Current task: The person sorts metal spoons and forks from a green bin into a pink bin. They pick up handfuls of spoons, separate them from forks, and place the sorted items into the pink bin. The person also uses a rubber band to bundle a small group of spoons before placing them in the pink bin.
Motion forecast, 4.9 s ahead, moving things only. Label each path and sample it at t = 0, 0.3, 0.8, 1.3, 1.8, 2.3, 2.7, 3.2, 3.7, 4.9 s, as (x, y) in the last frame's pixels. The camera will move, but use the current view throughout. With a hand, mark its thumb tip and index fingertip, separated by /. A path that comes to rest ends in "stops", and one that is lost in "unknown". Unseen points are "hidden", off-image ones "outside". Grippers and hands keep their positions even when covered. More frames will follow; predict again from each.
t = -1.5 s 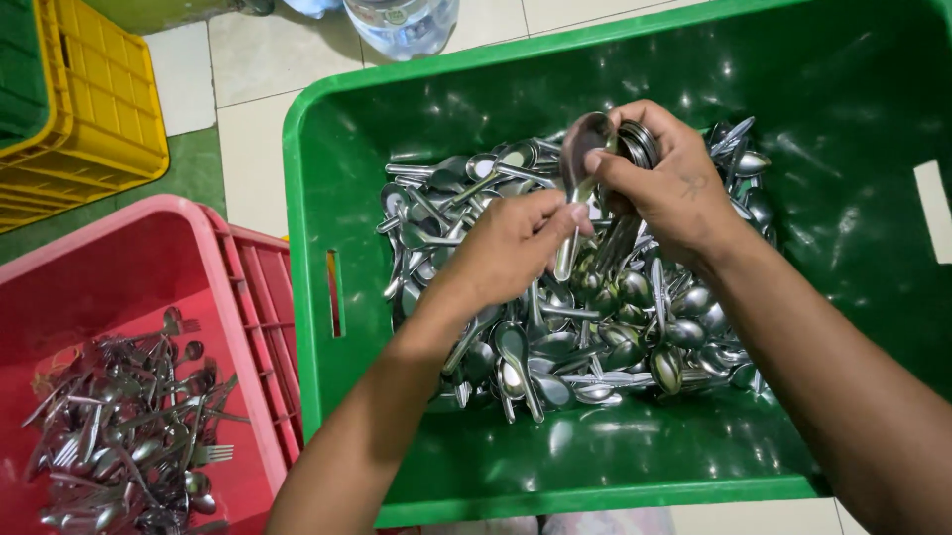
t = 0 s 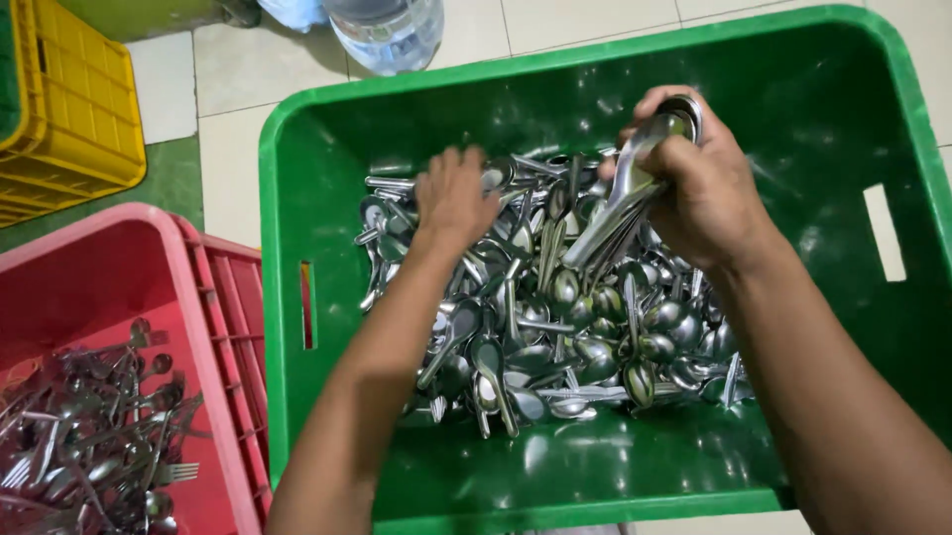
stack of metal spoons: (643, 175) (643, 172) (610, 188) (653, 156) (610, 188) (548, 200) (551, 194) (570, 191) (541, 220) (585, 208)
metal soup spoon: hidden (457, 181) (578, 188) (650, 145) hidden hidden hidden hidden hidden hidden
few metal soup spoons: hidden hidden hidden hidden (469, 151) (488, 198) (495, 232) (480, 200) (485, 233) hidden
left hand: (496, 181)/(482, 158) (473, 204)/(456, 189) (581, 207)/(580, 241) (485, 184)/(467, 164) (479, 169)/(473, 139) (508, 216)/(514, 213) (508, 201)/(534, 196) (506, 192)/(495, 185) (503, 194)/(517, 206) (463, 318)/(472, 278)
right hand: (643, 151)/(643, 105) (622, 151)/(624, 110) (574, 173)/(585, 139) (652, 121)/(662, 94) (581, 143)/(602, 115) (485, 199)/(520, 161) (516, 167)/(532, 149) (550, 150)/(568, 121) (511, 188)/(521, 172) (594, 186)/(575, 132)

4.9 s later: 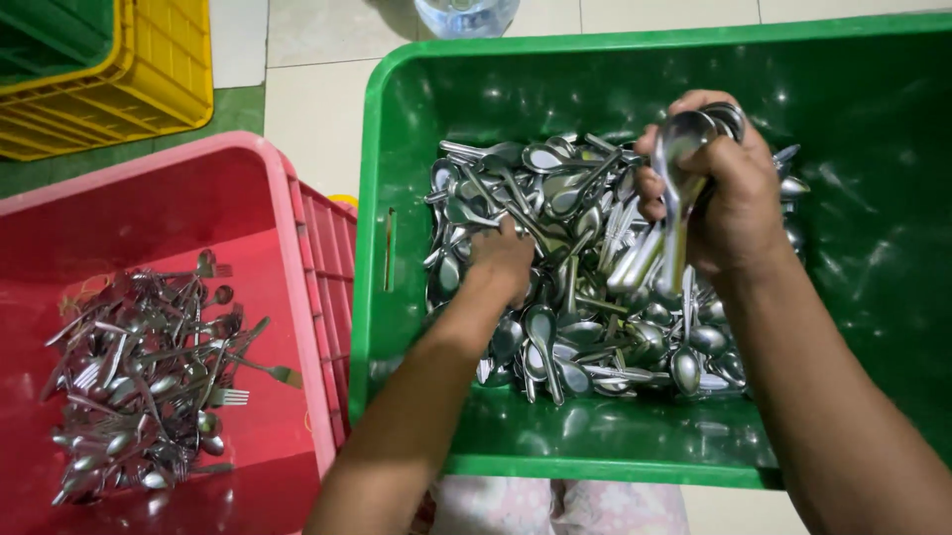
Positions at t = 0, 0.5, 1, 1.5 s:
stack of metal spoons: (677, 186) (675, 184) (618, 205) (614, 205)
few metal soup spoons: hidden (526, 250) (543, 189) (570, 210)
left hand: (503, 292)/(515, 255) (526, 265)/(516, 252) (576, 189)/(569, 191) (582, 221)/(569, 215)
right hand: (690, 164)/(680, 107) (660, 145)/(668, 114) (576, 218)/(590, 166) (584, 207)/(597, 168)

